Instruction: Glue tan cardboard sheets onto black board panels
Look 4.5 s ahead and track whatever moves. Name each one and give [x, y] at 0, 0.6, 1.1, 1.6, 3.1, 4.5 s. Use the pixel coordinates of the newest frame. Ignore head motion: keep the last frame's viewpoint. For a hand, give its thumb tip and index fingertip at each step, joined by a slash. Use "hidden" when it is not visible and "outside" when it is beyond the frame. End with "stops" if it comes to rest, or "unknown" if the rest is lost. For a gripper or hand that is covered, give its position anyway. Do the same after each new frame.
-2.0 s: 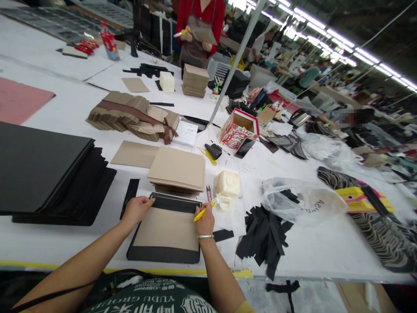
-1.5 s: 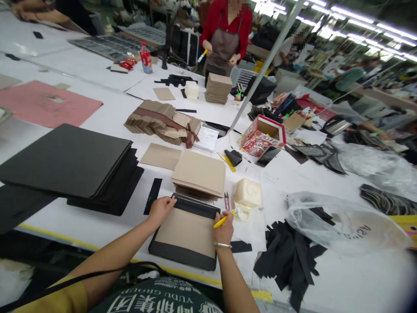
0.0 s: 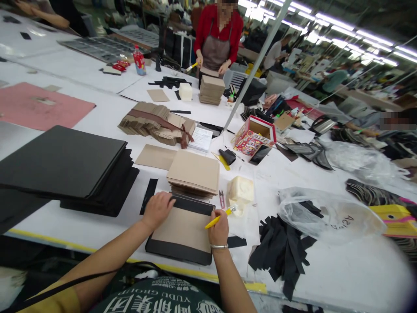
yellow glue brush: [217, 220] [212, 227] [214, 228] [216, 251] [175, 225] [216, 279]
black board panel: [60, 160] [60, 160] [71, 160] [136, 204] [178, 234] [178, 234]
left hand: [175, 203]/[174, 200] [113, 203]/[117, 190] [13, 156]/outside [92, 221]/[95, 213] [179, 285]/[195, 259] [182, 279]/[197, 262]
right hand: [212, 213]/[214, 210] [211, 222]/[213, 214] [206, 223]/[211, 214] [208, 243]/[211, 236] [171, 224]/[170, 225] [213, 277]/[206, 268]

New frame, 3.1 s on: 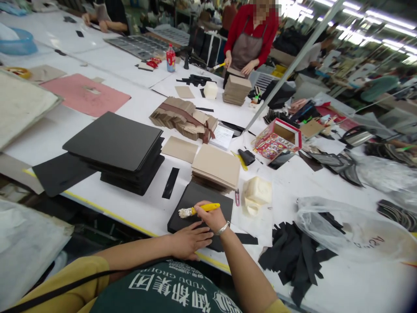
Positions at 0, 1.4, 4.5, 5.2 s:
yellow glue brush: [201, 209] [234, 262] hidden [246, 238]
tan cardboard sheet: [217, 164] [217, 164] [244, 154] [210, 226]
left hand: [198, 261]/[214, 243] [200, 258]/[215, 246] [217, 154]/[212, 156] [186, 214]/[182, 220]
right hand: [198, 207]/[195, 208] [232, 260]/[226, 252] unknown

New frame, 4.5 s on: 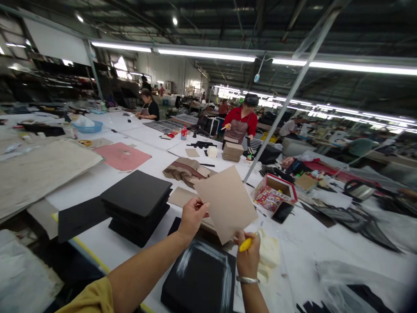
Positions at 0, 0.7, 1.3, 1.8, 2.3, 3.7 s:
yellow glue brush: hidden [245, 304] [237, 278] [235, 275] [236, 276] [230, 275]
tan cardboard sheet: [225, 203] [205, 283] [204, 267] stops
left hand: [208, 203]/[205, 204] [182, 266]/[178, 275] [184, 252]/[177, 260] [183, 252]/[176, 261] [186, 255]/[177, 263] [182, 254]/[176, 259]

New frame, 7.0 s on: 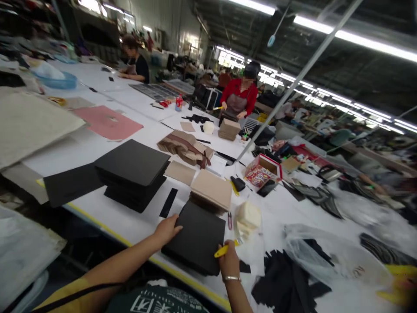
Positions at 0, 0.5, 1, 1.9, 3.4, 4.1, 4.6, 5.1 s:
yellow glue brush: [224, 250] [224, 251] [267, 249] [268, 247] [239, 182] [240, 207] [210, 193] [214, 190]
left hand: [181, 227]/[179, 221] [183, 226]/[181, 219] [193, 253]/[199, 240] [196, 240]/[201, 232] [217, 217]/[219, 201] [217, 215]/[220, 201] [194, 184]/[196, 184] [198, 185]/[199, 183]
right hand: [221, 247]/[223, 246] [223, 249]/[225, 246] [266, 243]/[260, 244] [259, 236]/[261, 235] [236, 180]/[235, 182] [237, 206]/[235, 205] [211, 193]/[209, 190] [213, 189]/[214, 187]

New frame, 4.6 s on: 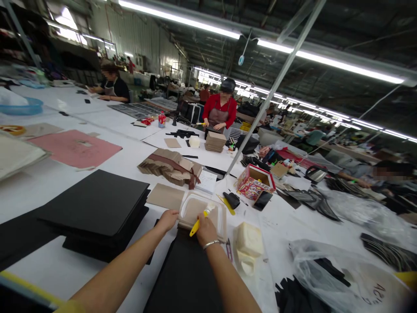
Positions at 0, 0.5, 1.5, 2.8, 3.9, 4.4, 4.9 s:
yellow glue brush: [199, 223] [204, 218] [202, 200] outside [232, 306] [232, 307] [229, 300]
tan cardboard sheet: hidden hidden [200, 209] [202, 303] [195, 276] stops
left hand: [179, 214]/[181, 213] [182, 215]/[184, 212] [199, 217]/[197, 214] [173, 274]/[171, 275] [169, 260]/[168, 263] unknown
right hand: [200, 223]/[197, 219] [202, 218]/[203, 215] [196, 203]/[202, 196] outside [224, 294]/[228, 299] [227, 297]/[229, 298] [226, 293]/[229, 295]

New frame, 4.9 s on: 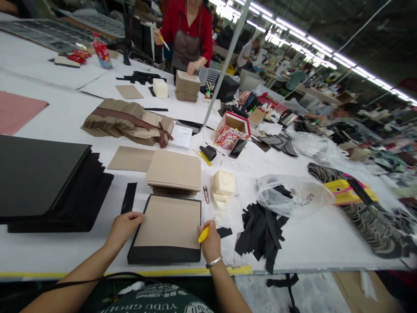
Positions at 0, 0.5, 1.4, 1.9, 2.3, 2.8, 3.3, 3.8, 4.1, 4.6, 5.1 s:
yellow glue brush: [206, 231] [205, 230] [189, 220] [197, 230] [196, 233] [195, 232] [200, 233] [209, 204] [206, 182] [207, 237] [169, 200]
tan cardboard sheet: [169, 223] [169, 224] [170, 225] [170, 225] [169, 225] [170, 224] [169, 224] [174, 184] [176, 170] stops
left hand: [146, 216]/[145, 217] [143, 217]/[144, 218] [169, 221]/[173, 205] [152, 213]/[150, 201] [146, 215]/[151, 207] [146, 215]/[149, 209] [152, 219]/[156, 216] [150, 179]/[150, 186] [153, 165]/[151, 161] [145, 231]/[145, 218] [166, 249]/[173, 237]
right hand: [203, 227]/[206, 228] [198, 226]/[204, 225] [187, 221]/[185, 214] [195, 227]/[197, 220] [191, 230]/[194, 225] [191, 230]/[194, 224] [192, 232]/[198, 225] [204, 199]/[208, 198] [202, 181]/[206, 180] [203, 233]/[205, 226] [163, 196]/[163, 199]

